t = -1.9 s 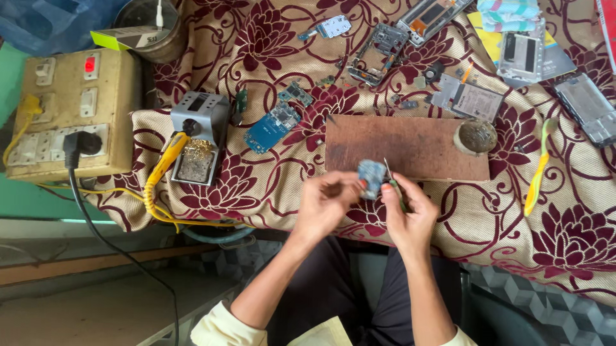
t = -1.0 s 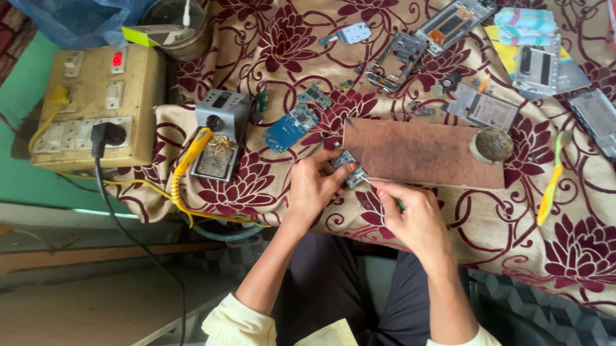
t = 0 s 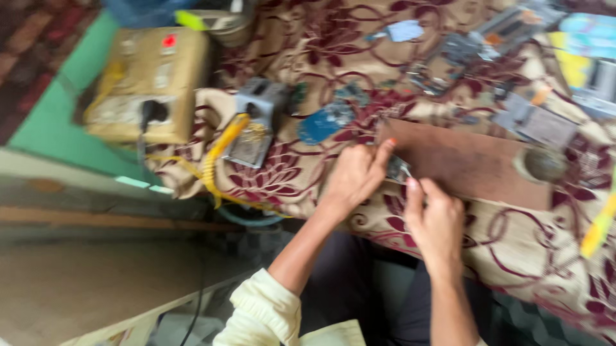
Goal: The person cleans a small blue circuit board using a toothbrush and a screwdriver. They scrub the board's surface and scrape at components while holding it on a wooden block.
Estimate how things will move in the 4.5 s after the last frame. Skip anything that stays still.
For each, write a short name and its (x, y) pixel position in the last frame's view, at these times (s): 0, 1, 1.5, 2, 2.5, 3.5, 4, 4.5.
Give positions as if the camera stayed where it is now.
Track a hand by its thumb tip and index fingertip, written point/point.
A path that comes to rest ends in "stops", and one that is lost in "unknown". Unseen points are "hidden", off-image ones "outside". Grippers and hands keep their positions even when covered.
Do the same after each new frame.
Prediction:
small blue circuit board: (396, 168) (408, 159) (415, 162) (388, 188) (392, 192) (401, 182) (397, 187) (396, 196)
green-handled screwdriver: (417, 190) (443, 205) (423, 212) (429, 198) (417, 193) (433, 203) (430, 211) (434, 207)
left hand: (387, 144)/(373, 172) (393, 134)/(390, 164) (403, 142)/(399, 167) (377, 165)/(369, 191) (388, 168)/(376, 190) (396, 160)/(394, 182) (390, 162)/(388, 189) (398, 177)/(384, 192)
right hand: (411, 180)/(412, 189) (410, 202)/(424, 194) (403, 202)/(413, 194) (400, 194)/(414, 175) (407, 188)/(412, 184) (417, 192)/(428, 186) (418, 195)/(441, 180) (414, 201)/(434, 189)

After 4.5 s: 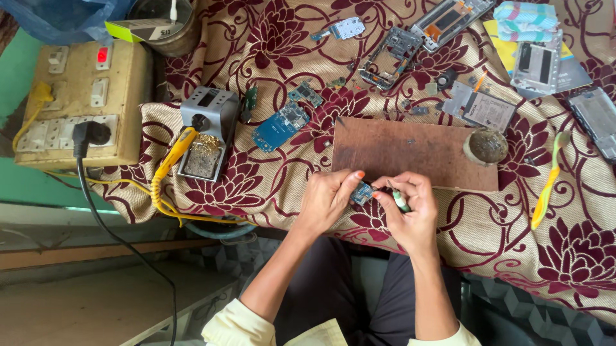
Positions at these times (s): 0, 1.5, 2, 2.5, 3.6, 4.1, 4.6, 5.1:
green-handled screwdriver: (398, 198) (426, 191) (409, 206) (416, 196) (388, 224) (402, 226) (410, 216) (395, 219)
left hand: (360, 173)/(349, 190) (349, 161)/(349, 189) (355, 167)/(349, 190) (367, 180)/(355, 198) (353, 165)/(351, 187) (358, 170)/(353, 191) (362, 176)/(353, 199) (358, 172)/(352, 191)
right hand: (379, 194)/(396, 180) (395, 193)/(420, 164) (373, 204)/(395, 184) (387, 194)/(402, 178) (371, 199)/(392, 193) (378, 201)/(395, 187) (380, 196)/(402, 177) (379, 194)/(391, 196)

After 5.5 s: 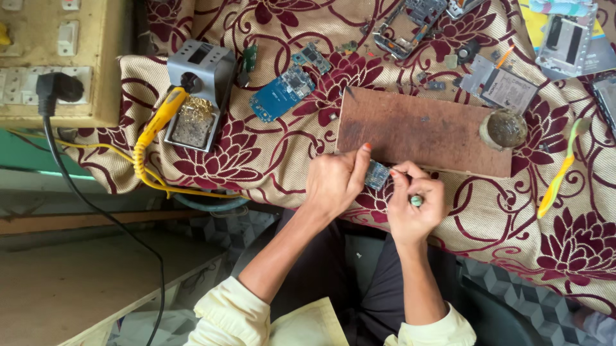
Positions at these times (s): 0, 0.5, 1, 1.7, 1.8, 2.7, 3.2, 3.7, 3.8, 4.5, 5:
small blue circuit board: (375, 175) (363, 157) (349, 152) (358, 143) (358, 140) (369, 140) (372, 150) (376, 160) (377, 161) (375, 162) (373, 164)
green-handled screwdriver: (415, 200) (467, 156) (373, 268) (486, 191) (495, 169) (447, 160) (464, 159) (459, 155) (459, 153) (458, 164) (441, 230)
left hand: (368, 148)/(358, 171) (344, 137)/(345, 167) (326, 142)/(340, 167) (335, 136)/(345, 162) (335, 133)/(347, 158) (350, 136)/(355, 162) (356, 142)/(355, 169) (364, 151)/(360, 176) (366, 152)/(360, 177) (364, 153)/(357, 178) (357, 144)/(356, 176)
right hand: (394, 167)/(411, 184) (463, 135)/(467, 115) (361, 265)/(364, 258) (459, 184)/(451, 178) (472, 159)/(463, 148) (415, 144)/(422, 139) (481, 156)/(461, 150) (470, 146)/(457, 139) (464, 147)/(454, 139) (433, 152)/(433, 141) (422, 206)/(431, 198)

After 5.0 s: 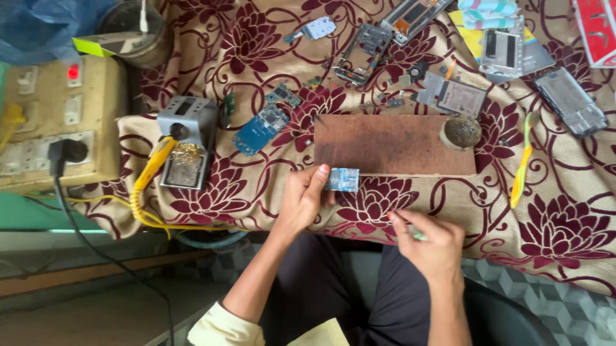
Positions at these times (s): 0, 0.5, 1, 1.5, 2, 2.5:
green-handled screwdriver: (415, 232) (373, 182) (375, 196) stops
left hand: (324, 164)/(330, 193) (326, 163)/(331, 189) (323, 162)/(328, 185) (327, 167)/(330, 190) (336, 175)/(333, 193) (332, 169)/(335, 188)
right hand: (394, 212)/(401, 203) (377, 184)/(377, 175) (369, 192)/(370, 180) (366, 193)/(368, 181) stops

